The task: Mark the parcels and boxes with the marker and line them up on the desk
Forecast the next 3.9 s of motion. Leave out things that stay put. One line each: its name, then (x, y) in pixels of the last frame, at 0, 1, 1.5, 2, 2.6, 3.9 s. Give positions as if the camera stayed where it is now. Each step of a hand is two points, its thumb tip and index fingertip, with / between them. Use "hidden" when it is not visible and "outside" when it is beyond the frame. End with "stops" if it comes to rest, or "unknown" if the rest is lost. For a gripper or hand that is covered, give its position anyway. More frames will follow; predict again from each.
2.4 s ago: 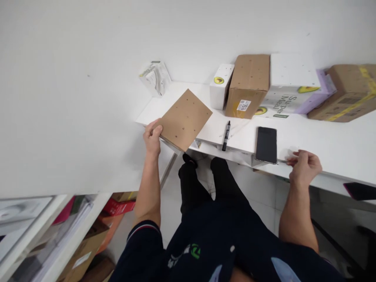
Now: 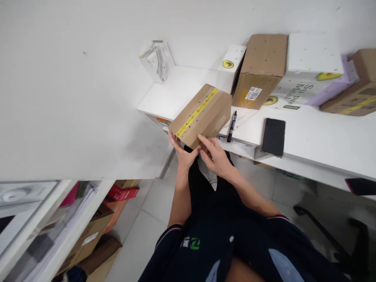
flat brown cardboard parcel with yellow tape: (201, 116) (203, 120) (203, 116) (203, 111) (206, 103) (206, 103)
black marker pen: (232, 126) (232, 126) (232, 126) (234, 129) (261, 117) (215, 104)
left hand: (199, 144)/(166, 129) (184, 134)/(170, 129) (204, 137)/(193, 126) (198, 130)/(193, 122) (198, 129)/(193, 122) (199, 127)/(194, 119)
right hand: (202, 151)/(196, 136) (217, 138)/(217, 123) (237, 131)/(233, 122) (239, 130)/(234, 127) (259, 110)/(256, 114) (202, 106)/(204, 111)

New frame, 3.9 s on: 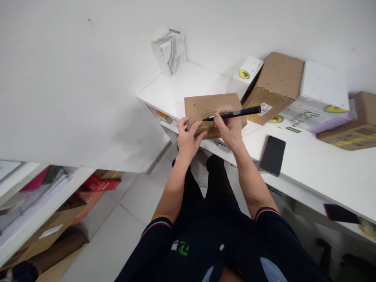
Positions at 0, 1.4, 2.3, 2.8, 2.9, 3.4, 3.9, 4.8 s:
black marker pen: (233, 114) (240, 136) stops
black smartphone: (273, 155) (272, 154) (210, 153) (215, 151) (216, 149) (216, 148) (218, 147) (266, 153)
left hand: (204, 132)/(200, 123) (200, 152)/(200, 144) (196, 158)/(203, 147) (198, 154)/(206, 148) (200, 151)/(207, 146) (197, 149)/(202, 143) (196, 148)/(203, 142) (204, 144)/(190, 129)
right hand: (215, 113)/(215, 117) (261, 164)/(283, 153) (220, 156)/(220, 147) (220, 156)/(224, 149) (220, 155)/(225, 147) (219, 153)/(226, 145) (218, 154)/(226, 144) (246, 162)/(265, 150)

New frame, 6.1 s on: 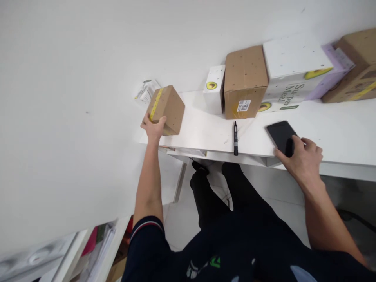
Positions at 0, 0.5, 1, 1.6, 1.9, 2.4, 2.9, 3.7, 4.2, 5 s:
flat brown cardboard parcel with yellow tape: (165, 110) (161, 92) stops
small white Super Meal avocado box: (214, 89) (214, 89) (216, 81) (204, 131) (204, 133) (200, 163) (206, 159) (207, 160) (206, 164) (202, 167)
left hand: (164, 120)/(147, 113) (163, 101)/(147, 94) (221, 97)/(212, 84) (202, 148)/(183, 129) (204, 148)/(187, 134) (203, 174)/(181, 156) (200, 179)/(185, 153) (198, 172)/(192, 160) (199, 179)/(188, 164) (199, 180)/(191, 165)
right hand: (276, 148)/(292, 136) (276, 149)/(290, 137) (276, 148)/(291, 137) (262, 142)/(278, 129) (248, 145)/(253, 132) (225, 158)/(225, 146) (232, 159)/(231, 155) (229, 164)/(233, 160) (230, 171)/(232, 160) (229, 176)/(230, 159)

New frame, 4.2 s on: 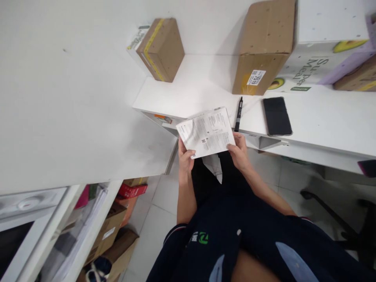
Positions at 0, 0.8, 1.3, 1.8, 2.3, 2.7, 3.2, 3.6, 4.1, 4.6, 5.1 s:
black marker pen: (239, 114) (239, 114) (239, 114) (239, 114) (239, 114) (239, 114) (238, 115) (302, 101) (229, 57) (206, 51) (200, 49)
small white Super Meal avocado box: (206, 132) (203, 135) (206, 133) (205, 123) (197, 107) (198, 99) (199, 95) (211, 96) (198, 96) (193, 99) (193, 98)
left hand: (195, 149)/(186, 135) (196, 150)/(189, 135) (207, 150)/(186, 143) (202, 138)/(193, 137) (198, 127)/(169, 115) (200, 111)/(182, 89) (197, 104)/(175, 84) (206, 111)/(198, 101) (207, 110)/(200, 102) (207, 111)/(197, 103) (208, 112)/(196, 102)
right hand: (227, 145)/(230, 136) (226, 149)/(229, 133) (224, 142)/(223, 129) (226, 136)/(224, 129) (231, 133)/(228, 128) (274, 121)/(274, 118) (242, 113)/(236, 114) (279, 91)/(281, 92) (199, 79)/(203, 83) (196, 80)/(204, 88) (197, 84)/(204, 88)

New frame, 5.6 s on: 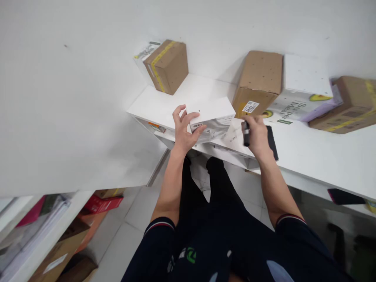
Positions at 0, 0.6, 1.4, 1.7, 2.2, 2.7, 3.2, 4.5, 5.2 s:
black smartphone: (272, 143) (263, 138) (255, 147) (213, 162) (216, 157) (220, 152) (217, 152) (238, 149) (260, 143)
left hand: (207, 128)/(197, 116) (205, 132)/(190, 112) (226, 167)/(228, 156) (201, 168)/(211, 159) (199, 162)/(210, 155) (201, 157)/(213, 149) (199, 155)/(209, 152) unknown
right hand: (243, 123)/(239, 117) (255, 141)/(270, 127) (249, 160)/(271, 139) (221, 168)/(225, 149) (228, 160)/(229, 151) (232, 156)/(233, 148) (227, 156)/(230, 147) (218, 172)/(235, 142) (242, 158)/(269, 140)

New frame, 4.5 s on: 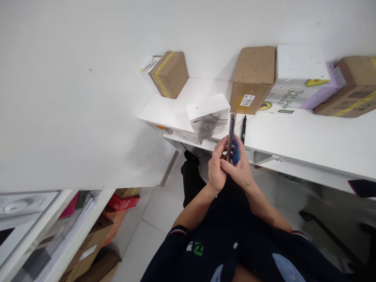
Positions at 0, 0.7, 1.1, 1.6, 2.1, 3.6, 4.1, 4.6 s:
black smartphone: (231, 138) (256, 133) (235, 136) (229, 137) (262, 129) (278, 136) stops
small white Super Meal avocado box: (209, 117) (209, 117) (209, 117) (209, 117) (209, 117) (188, 79) (191, 71) (191, 72)
right hand: (216, 161)/(231, 134) (240, 148)/(266, 129) (221, 153)/(236, 133) (217, 152)/(230, 132) (250, 142)/(271, 129) (247, 137)/(246, 135) (252, 134)/(247, 137) (252, 134)/(247, 138)

